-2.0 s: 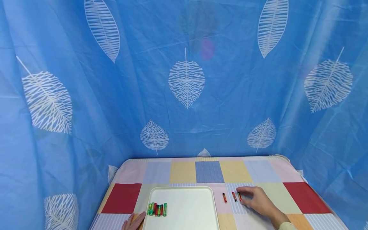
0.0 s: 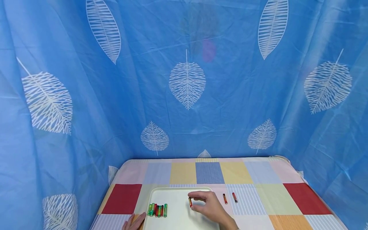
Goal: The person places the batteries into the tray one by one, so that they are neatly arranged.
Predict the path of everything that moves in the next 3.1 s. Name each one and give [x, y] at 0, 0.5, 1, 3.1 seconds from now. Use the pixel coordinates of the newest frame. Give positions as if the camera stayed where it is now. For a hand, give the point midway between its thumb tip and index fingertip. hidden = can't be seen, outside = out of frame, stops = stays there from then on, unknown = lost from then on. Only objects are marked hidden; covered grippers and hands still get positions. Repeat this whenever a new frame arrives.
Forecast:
red and black battery: [190, 202] [183, 200] [175, 204] hidden
right hand: [191, 203] [183, 202] [175, 205] unknown

